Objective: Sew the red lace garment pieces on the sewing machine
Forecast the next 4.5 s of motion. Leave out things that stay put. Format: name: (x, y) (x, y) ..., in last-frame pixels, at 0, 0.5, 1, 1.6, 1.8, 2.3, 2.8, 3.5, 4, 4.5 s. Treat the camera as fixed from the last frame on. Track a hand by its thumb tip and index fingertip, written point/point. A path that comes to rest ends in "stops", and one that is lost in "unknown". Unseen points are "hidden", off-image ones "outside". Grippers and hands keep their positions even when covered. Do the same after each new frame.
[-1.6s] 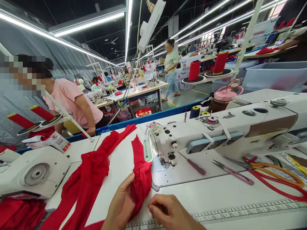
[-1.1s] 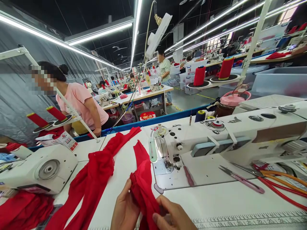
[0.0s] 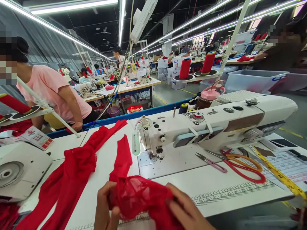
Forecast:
red lace bra: (141, 195) (153, 175) (150, 170) (151, 172) (152, 170) (153, 168) (154, 170) (153, 172) stops
left hand: (125, 199)/(118, 184) (132, 173)/(132, 160) (151, 191)/(154, 182) (149, 177)/(144, 173) (150, 175)/(148, 174) (151, 174)/(153, 168) (156, 180)/(151, 173) (149, 179)/(148, 172) (151, 183)/(153, 174) (148, 184)/(146, 164)
right hand: (167, 200)/(160, 193) (187, 163)/(182, 164) (168, 175)/(157, 169) (162, 167)/(159, 169) (164, 166)/(160, 169) (161, 168)/(161, 172) (158, 178)/(165, 176) (158, 175)/(156, 167) (159, 179)/(152, 170) (159, 183)/(153, 166)

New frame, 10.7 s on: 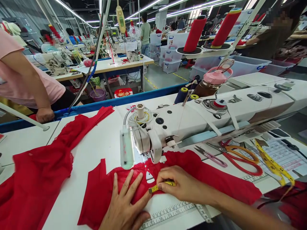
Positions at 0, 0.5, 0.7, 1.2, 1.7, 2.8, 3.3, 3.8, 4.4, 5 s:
left hand: (144, 205)/(149, 191) (144, 203)/(148, 191) (144, 206)/(149, 189) (146, 207)/(149, 186) (143, 202)/(149, 186) (143, 200)/(148, 193) (142, 202)/(150, 187) stops
right hand: (159, 184)/(160, 190) (159, 186)/(159, 186) (159, 187)/(159, 187) (160, 185)/(160, 185) (166, 179)/(165, 177) (166, 179)/(171, 188) (164, 179)/(171, 188) (164, 178)/(170, 187) (165, 178)/(169, 186) (167, 179)/(173, 190)

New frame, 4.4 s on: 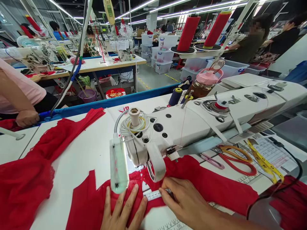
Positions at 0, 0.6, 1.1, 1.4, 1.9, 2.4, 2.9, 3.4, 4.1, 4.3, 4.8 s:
red lace bra: (147, 183) (146, 182) (144, 191) (145, 190) (143, 188) (141, 194) (142, 181) (142, 179) (140, 177) (139, 176) (144, 182)
yellow measuring tape: (153, 195) (154, 192) (266, 162) stops
left hand: (145, 225)/(146, 198) (140, 219)/(147, 198) (131, 198)/(128, 176) (143, 202)/(136, 198) (141, 199)/(134, 198) (134, 195)/(140, 184) (132, 182)/(130, 167) (129, 203)/(141, 190) (125, 200)/(141, 189) (125, 201)/(142, 189) (125, 207)/(141, 194)
right hand: (163, 187)/(168, 197) (166, 190)/(173, 202) (161, 182)/(154, 174) (159, 182)/(155, 185) (155, 184)/(150, 186) (155, 200)/(145, 197) (155, 198)/(142, 195) (163, 186)/(146, 184) (161, 187)/(138, 183) (157, 188)/(135, 181) (173, 194)/(153, 189)

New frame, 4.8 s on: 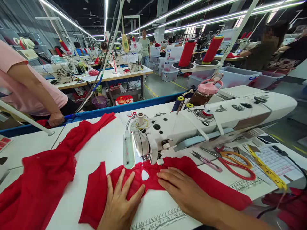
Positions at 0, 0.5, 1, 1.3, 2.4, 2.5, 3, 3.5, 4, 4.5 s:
red lace bra: (148, 175) (148, 175) (147, 174) (147, 175) (146, 176) (146, 176) (146, 176) (148, 178) (148, 178) (150, 181)
left hand: (131, 194)/(145, 184) (138, 187)/(136, 168) (140, 185)/(136, 164) (140, 186)/(137, 166) (140, 188)/(135, 168) (139, 188)/(135, 168) (139, 188)/(135, 168) (136, 184)/(136, 169) (140, 174)/(139, 174) (145, 171)/(142, 178)
right hand: (172, 187)/(155, 181) (160, 184)/(153, 170) (161, 185)/(154, 170) (161, 185)/(154, 170) (161, 184)/(154, 169) (161, 184)/(154, 169) (161, 185)/(154, 169) (163, 176)/(155, 170) (155, 172)/(152, 171) (151, 171)/(154, 177)

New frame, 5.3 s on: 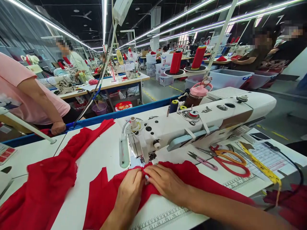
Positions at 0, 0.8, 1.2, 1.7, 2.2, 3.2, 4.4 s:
left hand: (140, 177)/(143, 176) (141, 186)/(142, 173) (143, 190)/(148, 178) (140, 184)/(140, 171) (140, 190)/(142, 172) (141, 193)/(140, 173) (141, 195)/(139, 172)
right hand: (151, 179)/(144, 174) (149, 181)/(153, 175) (149, 182)/(153, 174) (150, 185)/(147, 171) (152, 187)/(149, 173) stops

